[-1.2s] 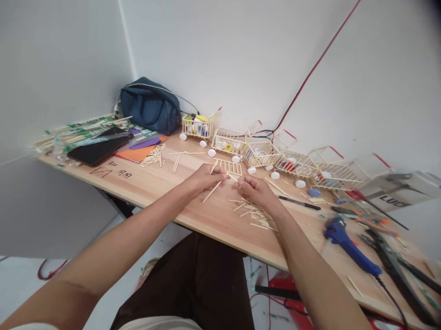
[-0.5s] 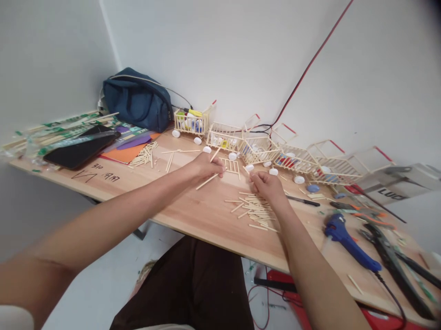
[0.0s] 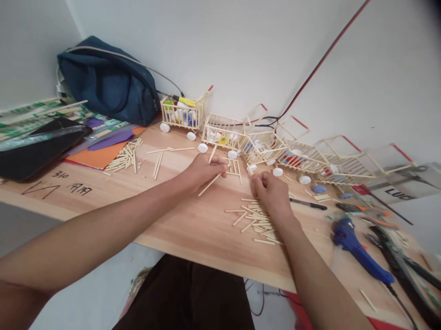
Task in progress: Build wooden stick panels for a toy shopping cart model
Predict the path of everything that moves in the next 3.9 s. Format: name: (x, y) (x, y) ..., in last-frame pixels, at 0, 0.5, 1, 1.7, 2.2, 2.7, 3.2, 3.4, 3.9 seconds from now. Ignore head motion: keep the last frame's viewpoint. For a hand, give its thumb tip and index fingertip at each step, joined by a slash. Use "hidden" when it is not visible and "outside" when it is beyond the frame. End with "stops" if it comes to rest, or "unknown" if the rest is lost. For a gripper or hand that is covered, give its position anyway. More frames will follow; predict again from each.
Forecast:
pair of wooden sticks: (212, 180) (208, 178) (207, 178) (207, 175) (206, 174) (206, 173) (207, 168) (208, 170) (211, 180)
single wooden stick: (250, 174) (242, 168) (239, 167) (234, 170) (234, 171) (234, 174) (235, 177) (234, 179) (242, 189)
left hand: (229, 167)/(229, 168) (223, 166)/(223, 167) (222, 166)/(223, 168) (224, 165)/(227, 165) (225, 165)/(227, 165) (227, 163)/(222, 172) (228, 166)/(220, 174) (228, 172)/(222, 179) (229, 178)/(225, 184)
right hand: (255, 176)/(255, 186) (248, 171)/(249, 181) (244, 171)/(247, 182) (238, 172)/(248, 189) (238, 173)/(247, 190) (236, 175)/(245, 192) (235, 179)/(248, 193) (238, 185)/(251, 198) (263, 170)/(265, 183)

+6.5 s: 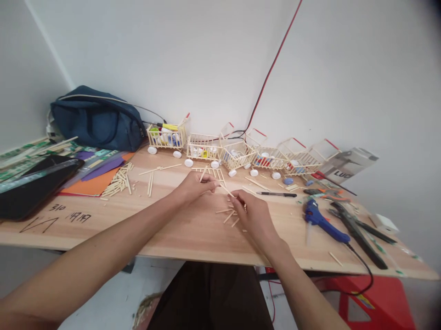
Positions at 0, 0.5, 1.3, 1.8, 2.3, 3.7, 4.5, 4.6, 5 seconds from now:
blue hot glue gun: (321, 220) (321, 220) (321, 220) (316, 216) (346, 218) hidden outside (404, 222) (261, 191)
pair of wooden sticks: (202, 180) (198, 189) (196, 192) (197, 191) (200, 191) (239, 182) (267, 186) (245, 179) (188, 175)
single wooden stick: (228, 192) (220, 192) (215, 199) stops
clear and green plastic wrapper: hidden hidden hidden hidden (358, 227) (264, 188) (343, 284) (341, 288) (293, 278)
left hand: (220, 185)/(216, 191) (218, 177)/(211, 180) (215, 182)/(212, 183) (218, 185)/(211, 185) (218, 184)/(212, 186) (264, 184)/(256, 189) (292, 195)/(286, 199) (270, 190)/(266, 192) (209, 178)/(209, 178)
right hand: (233, 198)/(230, 197) (228, 194)/(227, 198) (323, 211)/(320, 208) (328, 227)/(327, 220) (336, 220)/(338, 218) unknown

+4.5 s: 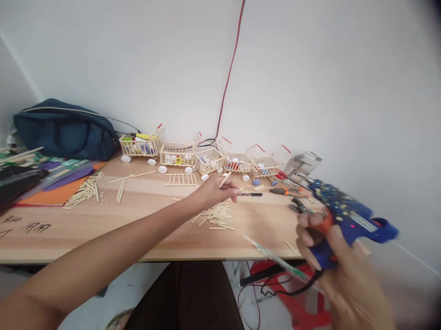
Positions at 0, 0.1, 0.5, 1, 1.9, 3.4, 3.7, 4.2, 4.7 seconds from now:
blue hot glue gun: (348, 218) (285, 199) (185, 187) (183, 192) (182, 197) stops
pair of wooden sticks: (223, 186) (203, 181) (156, 181) (158, 181) stops
clear and green plastic wrapper: (279, 261) (274, 264) (241, 263) stops
left hand: (241, 192)/(239, 196) (223, 188)/(221, 191) (174, 182)/(176, 182) (175, 185)/(175, 183) stops
right hand: (323, 223)/(311, 222) (287, 212)/(275, 213) (208, 198)/(205, 210) (202, 201)/(197, 212) (200, 204)/(198, 219) (199, 205)/(202, 225) stops

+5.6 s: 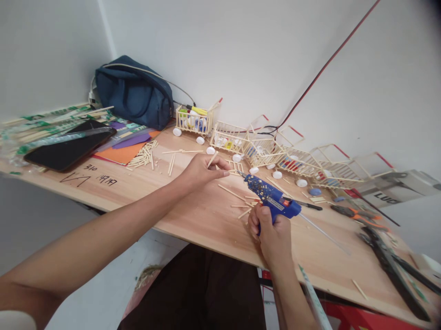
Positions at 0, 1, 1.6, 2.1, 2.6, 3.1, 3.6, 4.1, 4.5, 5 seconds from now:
blue hot glue gun: (273, 199) (273, 199) (275, 200) (287, 191) (358, 242) (349, 242) stops
pair of wooden sticks: (213, 165) (212, 165) (213, 166) (211, 163) (205, 157) (204, 157) (203, 156) (203, 156) (204, 158) (208, 171)
single wooden stick: (232, 192) (232, 192) (232, 192) (232, 192) (232, 192) (232, 192) (232, 192) (229, 189) (251, 185) (247, 181)
left hand: (230, 174)/(229, 172) (230, 174)/(228, 172) (229, 175)/(228, 173) (226, 172)/(225, 170) (225, 165)/(224, 163) (228, 165)/(224, 161) (226, 165)/(224, 162) (227, 165)/(224, 162) (229, 166)/(225, 163) (231, 168)/(226, 168)
right hand: (259, 205)/(257, 228) (259, 205)/(259, 228) (264, 204)/(253, 208) (270, 202)/(271, 193) (349, 251)/(365, 230) (348, 250)/(356, 231) (303, 214)/(298, 205) (239, 194)/(239, 197) (251, 184)/(243, 184) (247, 182)/(246, 190)

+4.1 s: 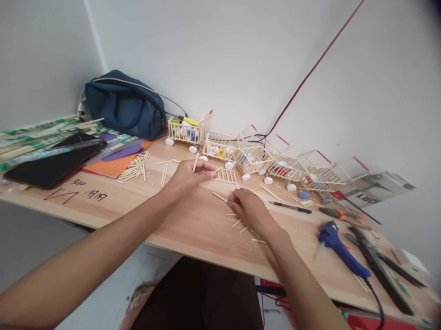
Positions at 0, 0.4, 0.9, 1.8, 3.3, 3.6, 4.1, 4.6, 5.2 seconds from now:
pair of wooden sticks: (196, 167) (196, 169) (202, 181) (205, 190) (205, 193) stops
single wooden stick: (223, 198) (243, 194) (239, 190) (240, 198) stops
left hand: (219, 175)/(216, 172) (221, 176)/(217, 173) (223, 178)/(219, 177) (225, 183)/(221, 184) (224, 186)/(221, 185) stops
right hand: (232, 202)/(232, 205) (243, 192)/(236, 192) (239, 191)/(239, 199) (237, 191)/(236, 199) stops

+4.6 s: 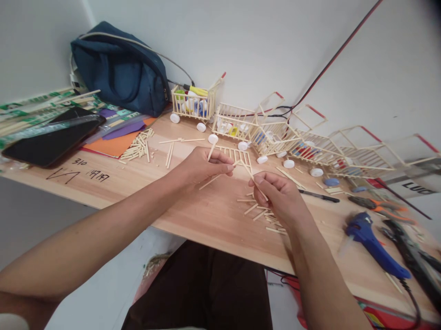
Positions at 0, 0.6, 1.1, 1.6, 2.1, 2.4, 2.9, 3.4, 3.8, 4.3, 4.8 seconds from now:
single wooden stick: (256, 185) (256, 185) (255, 184) (253, 180) (249, 180) stops
right hand: (254, 177)/(250, 187) (253, 177)/(250, 187) (253, 177)/(250, 188) (253, 178)/(249, 189) (250, 179)/(247, 192) stops

